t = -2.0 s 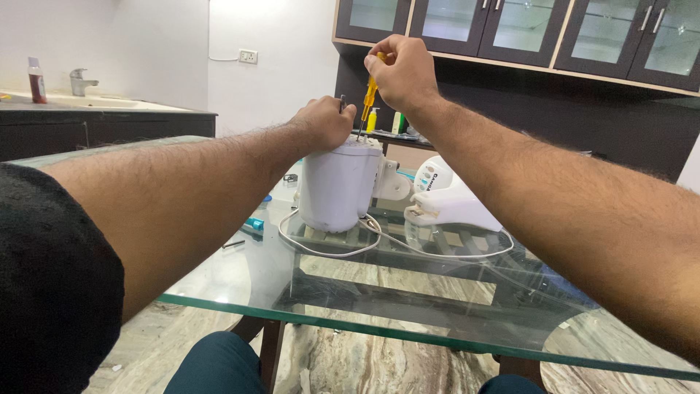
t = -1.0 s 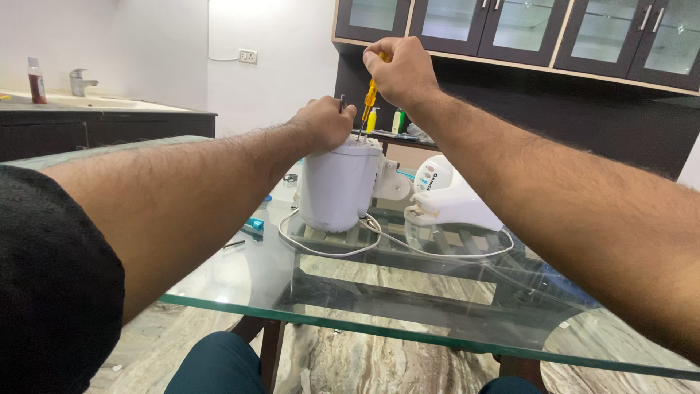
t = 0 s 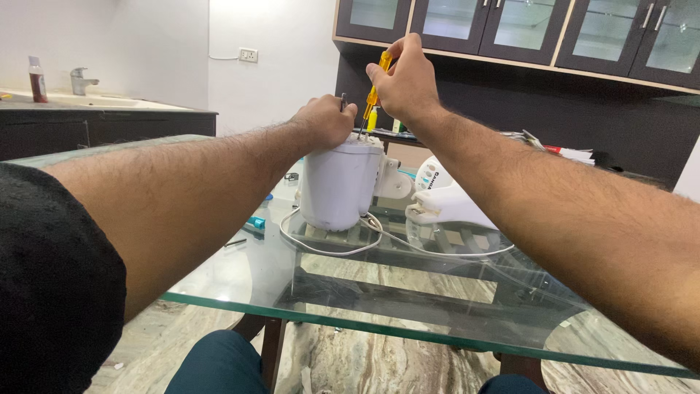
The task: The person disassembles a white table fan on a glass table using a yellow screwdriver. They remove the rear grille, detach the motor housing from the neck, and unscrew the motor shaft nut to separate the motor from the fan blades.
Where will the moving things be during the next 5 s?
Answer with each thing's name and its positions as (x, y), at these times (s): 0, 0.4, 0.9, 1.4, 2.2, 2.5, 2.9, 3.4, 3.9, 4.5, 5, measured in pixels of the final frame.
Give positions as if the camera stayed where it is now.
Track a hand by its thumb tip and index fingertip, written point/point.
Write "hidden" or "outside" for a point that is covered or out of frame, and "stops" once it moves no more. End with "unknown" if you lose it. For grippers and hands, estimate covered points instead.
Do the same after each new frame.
yellow screwdriver: (373, 94) (366, 96) (368, 95) (372, 94) (370, 99) (368, 91) (389, 110) (406, 158) (392, 193) (434, 183) (426, 187)
left hand: (352, 107)/(339, 120) (352, 109)/(341, 120) (353, 108)/(337, 118) (351, 109)/(338, 119) (352, 110)/(338, 121) (352, 107)/(339, 119) (351, 106)/(339, 108) (362, 123)/(360, 120) (361, 143)/(357, 138) (356, 141)/(353, 134) (358, 142)/(351, 139)
right hand: (370, 66)/(389, 56) (365, 60)/(375, 56) (374, 57)/(371, 58) (375, 60)/(374, 65) (375, 66)/(363, 60) (375, 55)/(362, 40) (376, 114)/(378, 119) (397, 160)/(401, 155) (385, 199)/(390, 187) (428, 185)/(427, 181) (421, 193)/(418, 190)

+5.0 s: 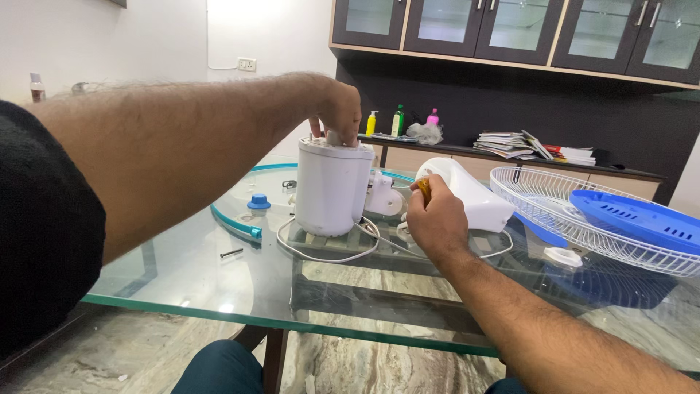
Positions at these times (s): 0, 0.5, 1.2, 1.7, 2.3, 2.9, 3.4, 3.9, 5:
yellow screwdriver: (423, 188) (421, 188) (421, 190) (421, 190) (423, 189) (423, 189) (423, 187) (433, 187) (437, 186)
left hand: (354, 144)/(347, 141) (353, 141)/(341, 130) (348, 147)/(341, 139) (350, 144)/(344, 139) (349, 135)/(344, 135) (359, 143)/(340, 138) (361, 124)/(349, 122) (401, 155)/(401, 156) (342, 130)/(316, 115)

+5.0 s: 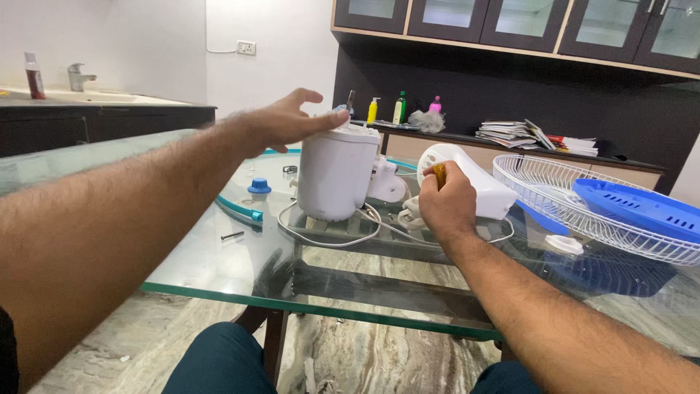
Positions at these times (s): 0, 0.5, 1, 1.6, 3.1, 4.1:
yellow screwdriver: (440, 174) (435, 174) (435, 172) (452, 188) hidden (443, 229)
white fan base with neck: (474, 184) (474, 184) (474, 184) (454, 178) stops
left hand: (344, 115)/(317, 101) (350, 133)/(318, 124) (347, 131)/(317, 120) (329, 127)/(295, 124) (368, 124)/(353, 125) (365, 125)/(347, 128)
right hand: (431, 178)/(427, 176) (430, 178)/(426, 176) (429, 178)/(425, 175) (440, 178)/(469, 198) (437, 184)/(457, 196) (449, 205)/(486, 192)

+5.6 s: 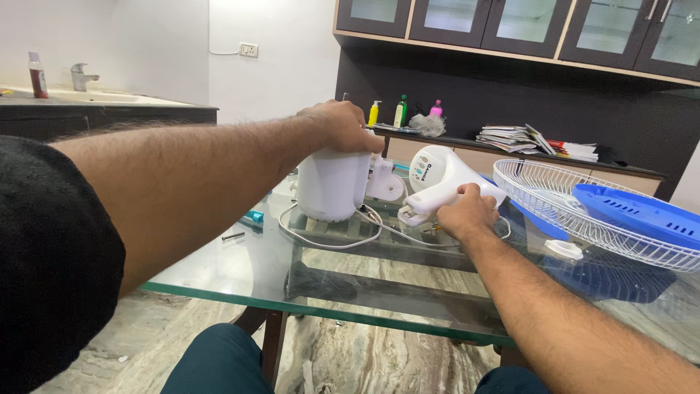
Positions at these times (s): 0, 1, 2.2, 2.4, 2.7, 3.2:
white fan motor housing: (334, 174) (331, 167) (326, 160) stops
white fan base with neck: (454, 182) (454, 192) (496, 164) (494, 162) (489, 161) (483, 169)
left hand: (375, 151)/(356, 132) (365, 135)/(348, 128) (334, 122)/(325, 115) (346, 124)/(342, 116) (354, 118)/(326, 106) (349, 138)/(351, 110)
right hand: (443, 216)/(464, 188) (478, 182)/(499, 197) (541, 161)/(541, 177) (539, 161)/(543, 174) (541, 163)/(541, 174) (530, 174)/(525, 180)

